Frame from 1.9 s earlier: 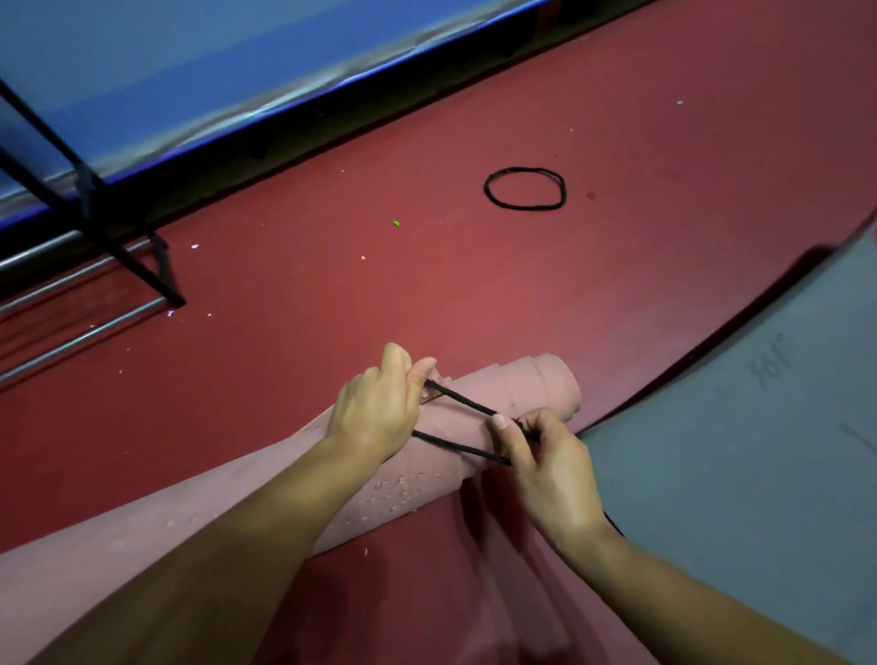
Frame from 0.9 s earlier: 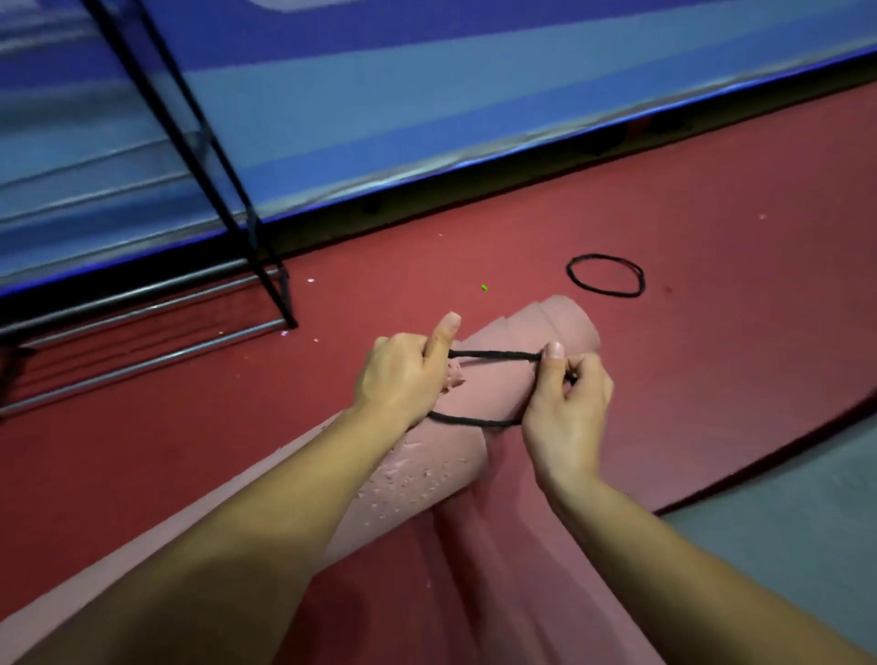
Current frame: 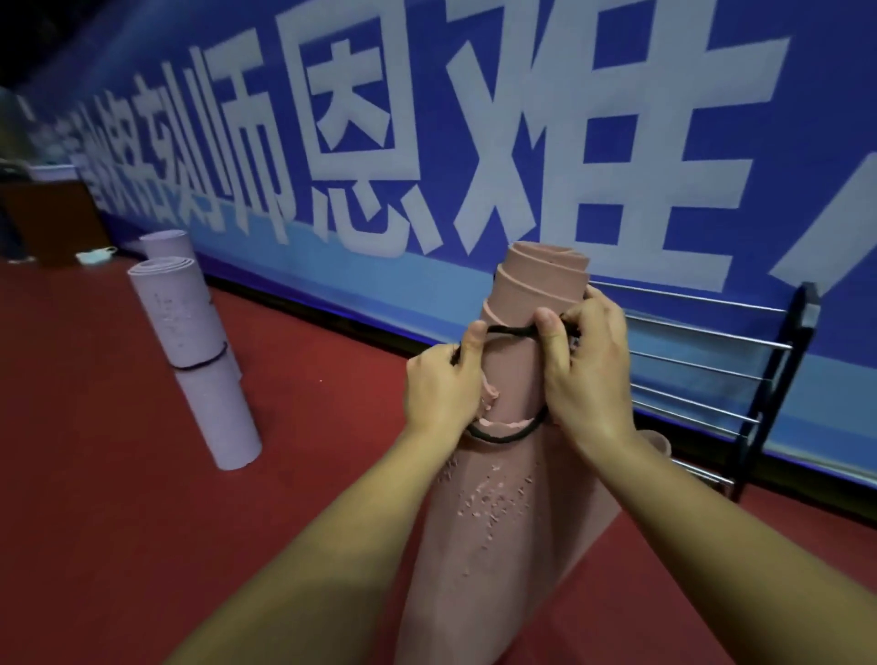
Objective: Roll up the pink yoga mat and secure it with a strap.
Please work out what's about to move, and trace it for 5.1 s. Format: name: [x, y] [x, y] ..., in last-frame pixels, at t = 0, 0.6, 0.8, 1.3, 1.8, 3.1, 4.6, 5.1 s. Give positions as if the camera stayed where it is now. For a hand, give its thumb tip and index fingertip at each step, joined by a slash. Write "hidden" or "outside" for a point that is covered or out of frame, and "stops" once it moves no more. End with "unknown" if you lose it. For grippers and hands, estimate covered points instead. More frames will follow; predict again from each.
pink yoga mat: [500, 473] [431, 349] [397, 329] [373, 354] [369, 345] [382, 439] [373, 508] [369, 488]
black elastic loop strap: [510, 377] [438, 324] [401, 322] [380, 337] [371, 314] [410, 366] [482, 461] [484, 450]
left hand: [481, 320]/[466, 386] [402, 259]/[387, 348] [378, 252]/[374, 347] [354, 300]/[353, 343] [359, 292]/[327, 359] [369, 362]/[342, 377] [462, 408]/[434, 410] [448, 403]/[447, 421]
right hand: [547, 311]/[556, 329] [462, 275]/[491, 293] [405, 285]/[467, 290] [407, 285]/[442, 332] [384, 260]/[399, 308] [452, 357]/[474, 385] [494, 484]/[496, 547] [438, 508]/[483, 539]

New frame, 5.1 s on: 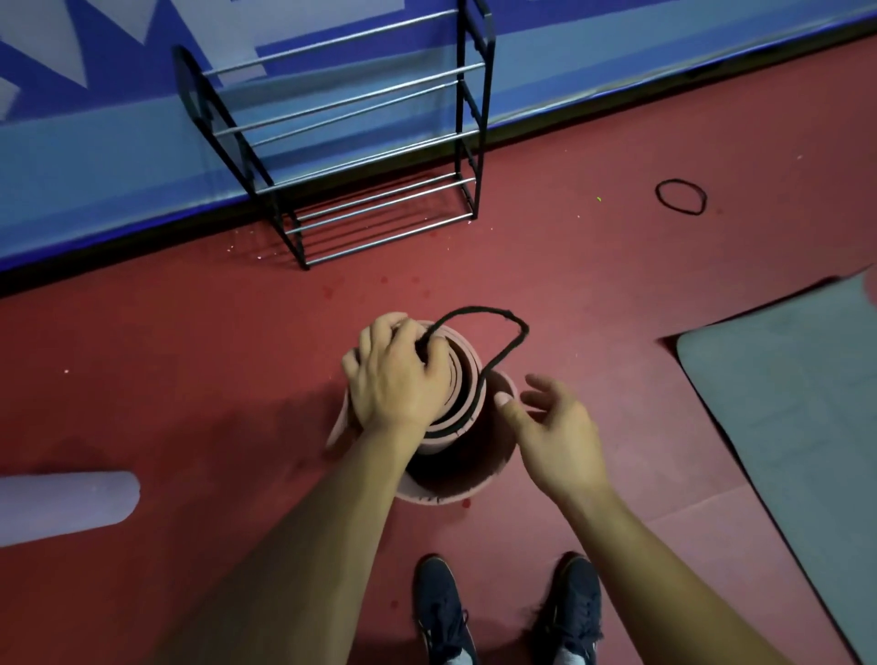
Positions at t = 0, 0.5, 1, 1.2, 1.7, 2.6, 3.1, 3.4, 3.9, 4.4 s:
pink yoga mat: [445, 418] [437, 384] [445, 368] [440, 367] [431, 369] [433, 389] [444, 394] [443, 398] [453, 397] [446, 358]
black elastic loop strap: [477, 343] [463, 327] [460, 319] [467, 325] [460, 313] [455, 337] [445, 341] [441, 351] [444, 363] [442, 326]
left hand: [432, 338]/[427, 342] [434, 317]/[400, 327] [418, 288]/[413, 308] [410, 284]/[409, 299] [434, 318]/[404, 314] [437, 347]/[403, 357] [404, 297]/[402, 333] [378, 305]/[385, 342] [384, 305]/[379, 333] [382, 313]/[389, 335]
right hand: [502, 394]/[514, 379] [515, 306]/[512, 338] [486, 276]/[457, 294] [509, 272]/[448, 305] [470, 303]/[452, 296] [485, 290]/[475, 318] [464, 305]/[451, 335] [484, 306]/[480, 337] [506, 350]/[490, 345] [520, 294]/[499, 321]

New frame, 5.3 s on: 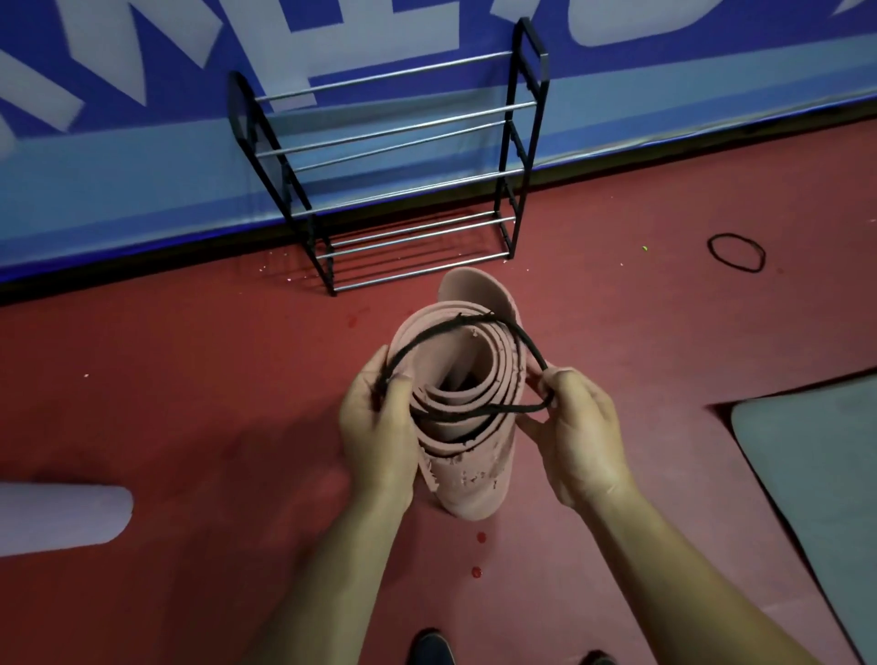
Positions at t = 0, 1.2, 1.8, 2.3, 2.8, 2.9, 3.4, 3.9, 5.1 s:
pink yoga mat: [463, 404] [469, 401] [464, 408] [463, 414] [459, 415] [462, 413] [467, 424] [461, 441] [473, 426]
black elastic loop strap: [466, 366] [477, 389] [473, 398] [466, 407] [465, 414] [467, 413] [465, 398] [448, 401] [401, 405]
left hand: [403, 374]/[400, 354] [400, 384]/[393, 389] [382, 370]/[396, 388] [354, 379]/[378, 398] [363, 362]/[376, 389] [366, 363]/[377, 387] [373, 381]/[395, 404] [375, 378]/[388, 397] [374, 366]/[410, 354]
right hand: [537, 385]/[531, 391] [538, 404]/[540, 384] [534, 382]/[524, 351] [537, 379]/[511, 352] [535, 412]/[532, 415] [535, 404]/[534, 415] [533, 365]/[539, 385] [490, 392]/[490, 376] [521, 408]/[528, 353]

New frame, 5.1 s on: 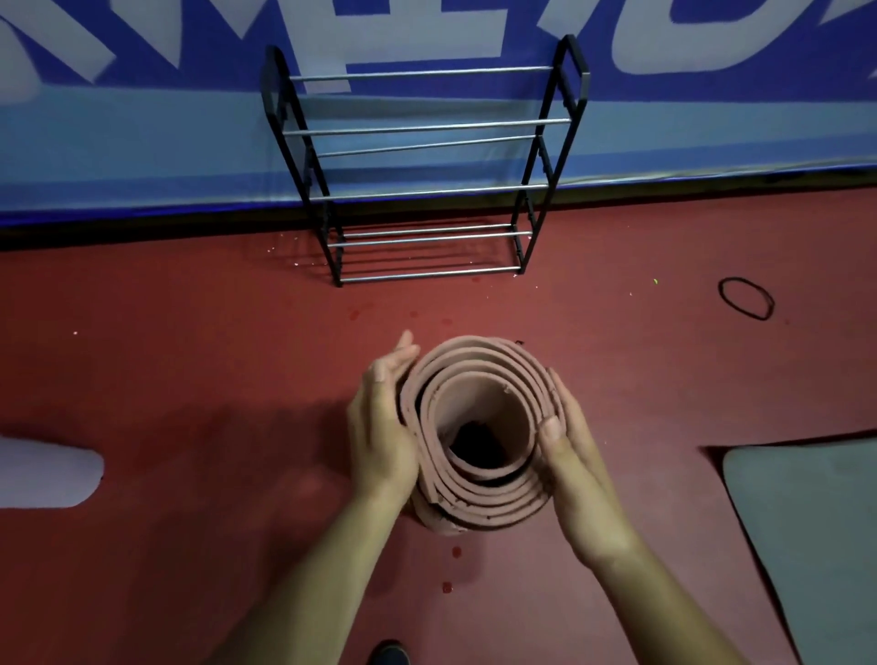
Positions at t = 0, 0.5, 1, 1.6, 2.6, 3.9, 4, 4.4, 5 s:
pink yoga mat: [477, 436] [505, 506] [485, 516] [489, 542] [480, 546] [484, 549] [485, 543] [486, 533] [488, 530]
black elastic loop strap: [404, 404] [493, 600] [509, 580] [496, 541] [484, 513] [491, 535] [490, 533] [490, 523] [494, 518]
right hand: [533, 424]/[542, 368] [543, 619]/[568, 410] [490, 601]/[540, 430] [499, 574]/[528, 462] [502, 552]/[553, 435] [503, 555]/[530, 478] [500, 552]/[534, 445] [501, 552]/[529, 446] [496, 525]/[522, 438]

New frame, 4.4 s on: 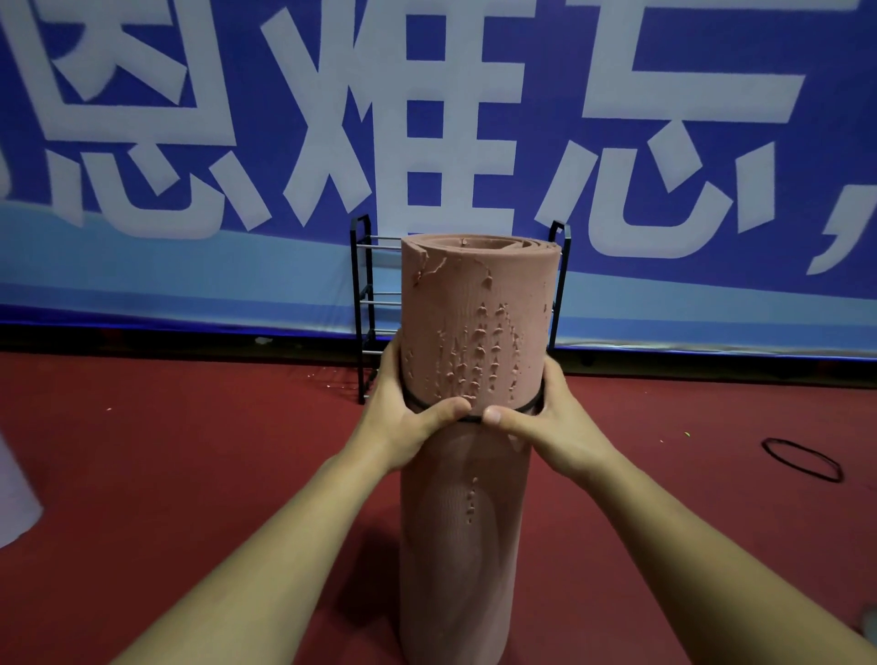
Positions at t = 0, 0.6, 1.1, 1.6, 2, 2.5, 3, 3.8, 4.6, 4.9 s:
pink yoga mat: [469, 446] [472, 441] [472, 446] [465, 450] [468, 451] [465, 447] [465, 451] [460, 430] [366, 466] [366, 466]
black elastic loop strap: [474, 417] [478, 407] [474, 407] [466, 423] [470, 431] [468, 443] [467, 463] [463, 482] stops
left hand: [472, 404]/[416, 330] [481, 375]/[430, 316] [478, 385]/[425, 321] [466, 405]/[409, 335] [466, 420]/[405, 355] [461, 442]/[407, 380] [467, 456]/[404, 373] [468, 489]/[380, 428] [651, 648]/[577, 594] outside
right hand: [482, 416]/[518, 340] [479, 392]/[511, 335] [473, 410]/[510, 344] [470, 426]/[501, 361] [473, 421]/[506, 367] [474, 443]/[511, 381] [472, 464]/[513, 388] [473, 523]/[535, 441] outside/[683, 629] outside

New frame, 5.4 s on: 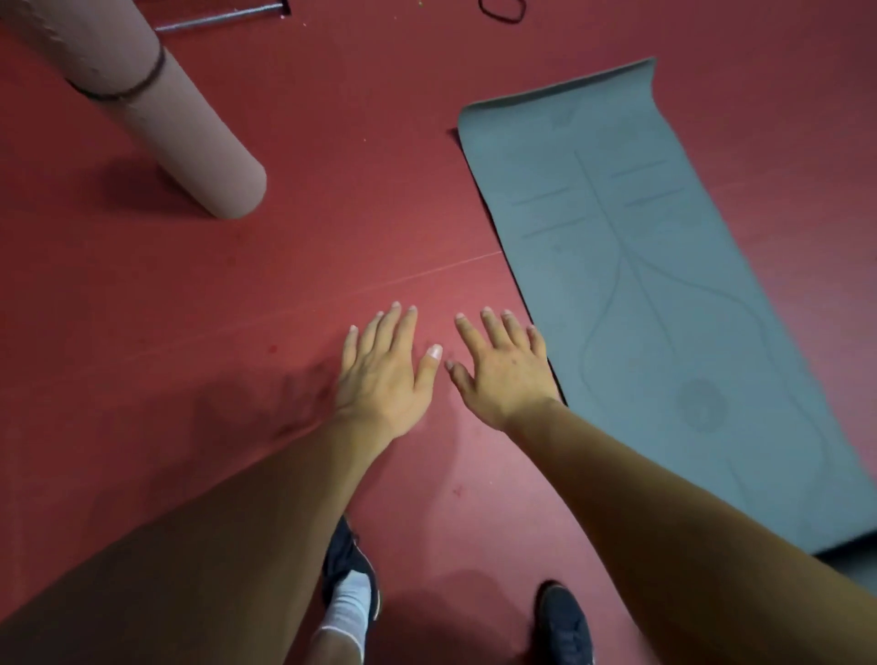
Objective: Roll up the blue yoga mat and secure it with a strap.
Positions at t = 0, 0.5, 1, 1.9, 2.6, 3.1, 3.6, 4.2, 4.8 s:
blue yoga mat: [658, 308] [658, 308] [658, 308] [658, 308] [843, 606] outside outside outside outside
left hand: [429, 345]/[408, 304] [675, 539]/[628, 477] outside [875, 641]/[837, 605] outside/[835, 660] outside outside outside outside
right hand: [450, 356]/[461, 309] [681, 533]/[675, 472] outside/[840, 648] outside/[872, 607] outside/[864, 652] outside outside outside outside

